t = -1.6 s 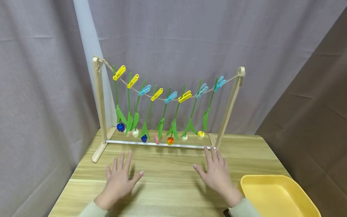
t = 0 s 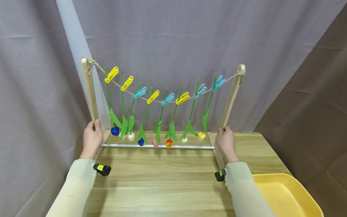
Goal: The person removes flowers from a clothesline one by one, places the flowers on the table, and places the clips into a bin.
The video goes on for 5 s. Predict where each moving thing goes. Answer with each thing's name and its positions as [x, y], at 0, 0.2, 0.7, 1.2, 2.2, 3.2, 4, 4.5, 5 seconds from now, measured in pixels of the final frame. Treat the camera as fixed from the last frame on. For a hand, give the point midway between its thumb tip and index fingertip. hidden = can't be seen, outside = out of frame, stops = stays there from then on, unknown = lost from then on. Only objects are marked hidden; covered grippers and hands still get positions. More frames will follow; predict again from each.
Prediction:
left hand: [105, 121] [104, 123] [104, 122] [105, 123] [105, 125] [105, 126] [104, 128] stops

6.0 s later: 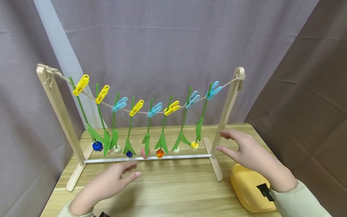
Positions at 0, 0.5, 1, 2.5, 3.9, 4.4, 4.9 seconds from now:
yellow tulip: [201, 119] [201, 119] [201, 119] [208, 124] [196, 142] [163, 169] [151, 180]
blue clothespin: [214, 90] [214, 90] [214, 90] [212, 92] [229, 103] [228, 142] [237, 158]
left hand: [147, 167] [190, 147] [209, 128] [214, 114] [207, 136] [178, 165] [165, 179]
right hand: [223, 140] [228, 121] [226, 95] [217, 85] [237, 102] [236, 141] [243, 158]

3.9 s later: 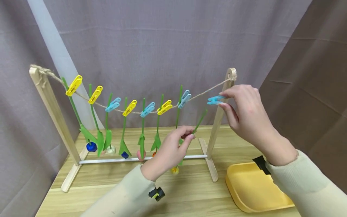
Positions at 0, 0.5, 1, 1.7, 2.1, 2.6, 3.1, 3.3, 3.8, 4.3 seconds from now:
yellow tulip: [187, 140] [156, 167] [145, 180] [127, 192] [124, 192] [122, 192] [121, 192] [122, 191] [88, 195] [88, 195]
blue clothespin: [216, 100] [217, 141] [229, 156] [231, 167] [230, 172] stops
left hand: [200, 135] [172, 164] [160, 179] [151, 190] [147, 190] [145, 189] [144, 189] [144, 189] [158, 175] [176, 148]
right hand: [226, 99] [229, 139] [239, 157] [241, 167] [240, 171] [242, 173] [243, 174] [242, 172] [229, 154] [207, 123]

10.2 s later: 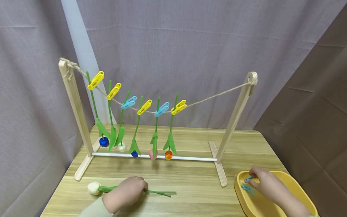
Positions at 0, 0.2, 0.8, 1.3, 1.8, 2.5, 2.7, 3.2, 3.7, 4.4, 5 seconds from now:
orange tulip: [171, 130] [171, 130] [171, 130] [171, 130] [171, 130] [171, 130] [171, 130] [171, 130] [171, 130] [174, 137] [173, 142]
blue clothespin: [250, 178] [250, 180] [249, 182] [249, 183] [249, 187] [249, 187] [249, 187] [249, 187] [249, 187] [249, 187] hidden
yellow clothespin: [179, 107] [179, 107] [179, 107] [179, 107] [179, 107] [179, 107] [179, 107] [179, 107] [179, 107] [179, 112] [180, 116]
left hand: [150, 192] [150, 193] [150, 195] [148, 193] [151, 193] [167, 169] [170, 163] [181, 140] [181, 128] stops
right hand: [253, 179] [253, 180] [255, 183] [256, 184] [255, 181] [232, 153] [221, 145] [201, 123] [189, 105] [190, 109] [189, 115]

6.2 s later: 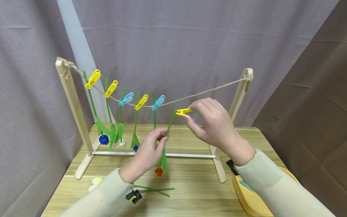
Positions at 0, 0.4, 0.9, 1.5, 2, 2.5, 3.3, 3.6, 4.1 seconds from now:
orange tulip: [164, 143] [157, 142] [157, 147] [137, 164] [136, 178] [133, 182] [133, 182] [133, 182] [120, 181]
yellow clothespin: [184, 112] [188, 117] [195, 127] [216, 146] [241, 162] [245, 170] [238, 172] stops
left hand: [175, 136] [172, 134] [170, 145] [162, 158] [158, 177] [157, 183] [157, 184] [158, 184] [161, 175]
right hand: [194, 113] [197, 118] [201, 127] [222, 146] [246, 162] [250, 170] [248, 171] [247, 170] [241, 164]

